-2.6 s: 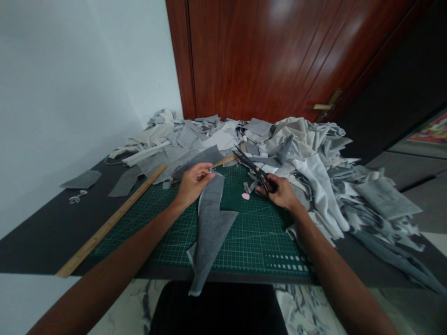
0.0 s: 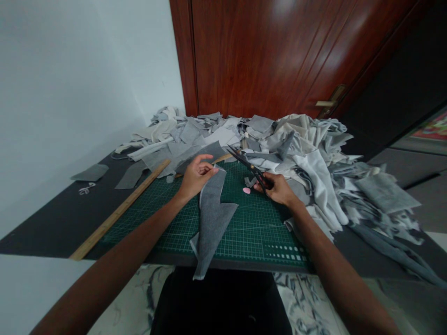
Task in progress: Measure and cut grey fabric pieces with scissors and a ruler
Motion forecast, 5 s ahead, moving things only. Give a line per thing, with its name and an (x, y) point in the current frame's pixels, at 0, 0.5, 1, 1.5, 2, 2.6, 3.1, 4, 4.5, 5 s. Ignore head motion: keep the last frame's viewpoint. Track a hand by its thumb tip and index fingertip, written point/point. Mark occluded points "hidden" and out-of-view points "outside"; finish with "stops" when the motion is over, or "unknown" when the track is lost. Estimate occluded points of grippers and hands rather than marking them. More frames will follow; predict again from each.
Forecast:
black tailor scissors: (251, 167) (243, 177) (248, 172) (243, 177) (243, 176) (244, 175) (242, 177) stops
right hand: (254, 187)/(262, 187) (249, 193)/(260, 192) (251, 190)/(261, 189) (248, 194)/(260, 193) (248, 192)/(260, 193) (249, 193)/(260, 192) (247, 196)/(257, 193) (250, 192)/(258, 192) (249, 195)/(259, 193) (248, 196)/(258, 193)

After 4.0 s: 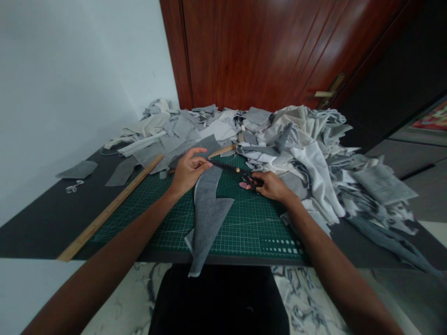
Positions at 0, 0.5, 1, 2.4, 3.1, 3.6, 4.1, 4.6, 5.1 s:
right hand: (246, 187)/(255, 187) (245, 190)/(255, 187) (244, 191)/(254, 187) (244, 192)/(251, 188) (248, 188)/(253, 188) (251, 184)/(252, 183) (250, 179)/(255, 182) (250, 182)/(254, 181) (244, 188)/(244, 184)

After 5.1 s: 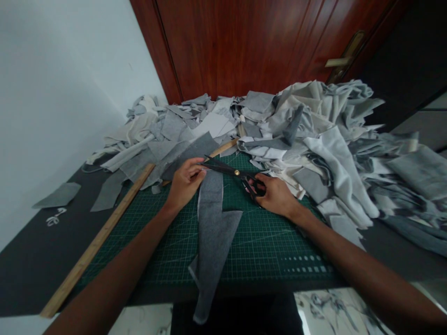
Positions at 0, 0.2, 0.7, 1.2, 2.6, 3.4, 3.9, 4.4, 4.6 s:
long notched grey fabric piece: (213, 233) (214, 232) (215, 231) (209, 223) (216, 235) stops

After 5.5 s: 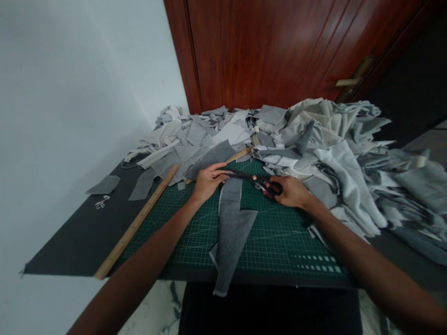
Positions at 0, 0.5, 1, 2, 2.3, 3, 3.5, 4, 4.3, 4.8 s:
left hand: (229, 176)/(228, 165) (228, 174)/(228, 165) (228, 172)/(229, 164) (227, 171)/(227, 163) (227, 170)/(227, 162) (225, 169)/(222, 163) (225, 168)/(222, 164) (220, 166)/(221, 163) (219, 173)/(226, 170) (223, 171)/(225, 175)

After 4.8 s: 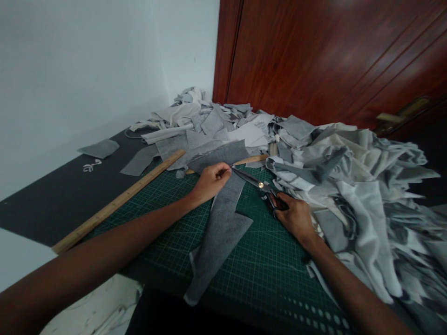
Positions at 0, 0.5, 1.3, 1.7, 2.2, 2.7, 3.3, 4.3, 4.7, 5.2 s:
long notched grey fabric piece: (221, 229) (222, 227) (221, 223) (221, 223) (221, 223) (221, 223) (221, 220) stops
left hand: (231, 171)/(231, 176) (231, 170)/(232, 173) (230, 169)/(233, 171) (228, 170)/(233, 171) (229, 169)/(233, 171) (231, 169)/(233, 172) (229, 165)/(231, 169) (226, 160)/(228, 167) stops

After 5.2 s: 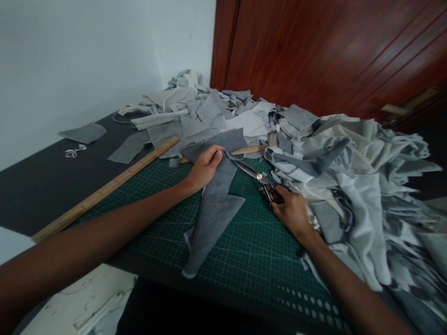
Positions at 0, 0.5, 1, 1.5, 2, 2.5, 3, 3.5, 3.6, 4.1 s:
right hand: (273, 199)/(270, 198) (275, 199)/(270, 196) (271, 200)/(273, 201) (271, 199)/(272, 200) (273, 199)/(270, 198) (272, 199)/(270, 198) (269, 198)/(271, 200) (265, 198)/(270, 196) stops

